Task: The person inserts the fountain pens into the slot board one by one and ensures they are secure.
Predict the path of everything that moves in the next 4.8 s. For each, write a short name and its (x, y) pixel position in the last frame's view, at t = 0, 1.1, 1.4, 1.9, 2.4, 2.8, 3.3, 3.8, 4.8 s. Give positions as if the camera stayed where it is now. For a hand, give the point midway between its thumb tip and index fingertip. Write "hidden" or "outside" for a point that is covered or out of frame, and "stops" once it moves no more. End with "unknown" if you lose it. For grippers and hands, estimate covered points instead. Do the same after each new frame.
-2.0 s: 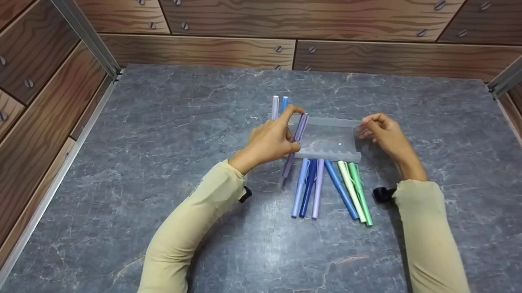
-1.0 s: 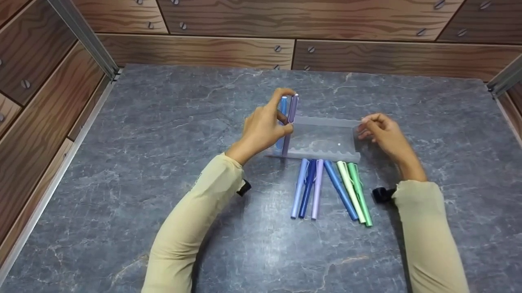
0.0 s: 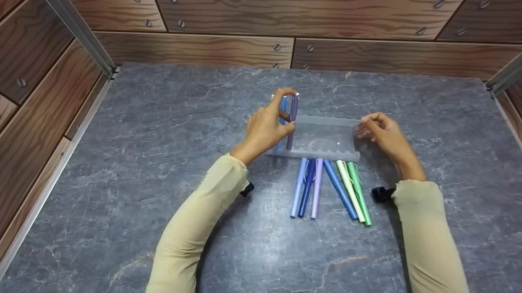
left hand: (301, 115) (302, 119) (302, 121) (302, 121) (300, 120) (300, 118) (299, 118) (299, 117) (303, 137)

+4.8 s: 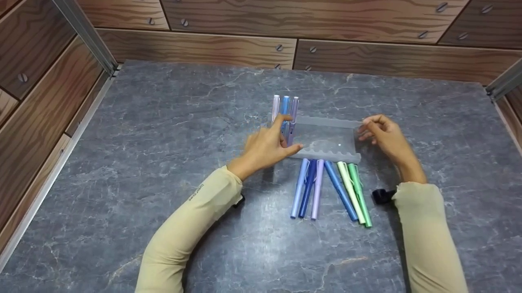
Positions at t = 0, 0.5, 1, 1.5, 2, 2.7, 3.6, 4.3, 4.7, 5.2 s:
light periwinkle blue fountain pen: (299, 188) (299, 188) (299, 188) (299, 188) (299, 188) (298, 189) (296, 191) (298, 186) (298, 180) (300, 170)
left hand: (304, 137) (313, 151) (316, 165) (316, 173) (314, 174) (313, 176) (309, 179) (311, 172) (312, 167) (314, 158)

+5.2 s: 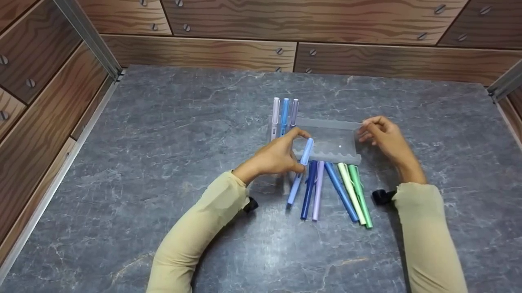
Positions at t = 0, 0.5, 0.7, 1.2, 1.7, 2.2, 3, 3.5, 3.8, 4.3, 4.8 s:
light periwinkle blue fountain pen: (300, 172) (300, 160) (299, 154) (298, 140) (298, 130) (297, 124) (301, 123) (303, 128) stops
left hand: (314, 159) (312, 147) (310, 142) (308, 130) (306, 122) (305, 117) (309, 119) (311, 123) stops

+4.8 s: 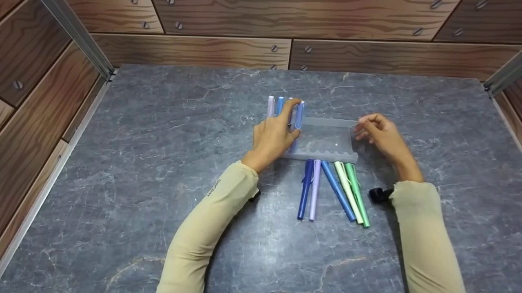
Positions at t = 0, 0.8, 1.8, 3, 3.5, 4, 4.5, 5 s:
left hand: (307, 121) (308, 121) (314, 150) (315, 172) (315, 174) (315, 176) stops

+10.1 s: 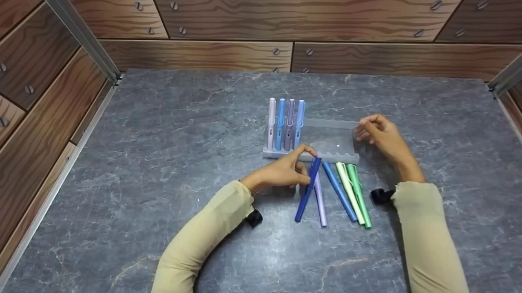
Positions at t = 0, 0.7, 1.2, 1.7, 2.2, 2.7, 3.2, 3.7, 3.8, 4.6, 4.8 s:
navy blue fountain pen: (308, 190) (309, 176) (306, 158) (308, 147) (306, 136) (305, 129) (307, 127) stops
left hand: (320, 173) (320, 159) (317, 145) (317, 134) (314, 125) (313, 118) (314, 117) (316, 116) (317, 116) (318, 122) (319, 122)

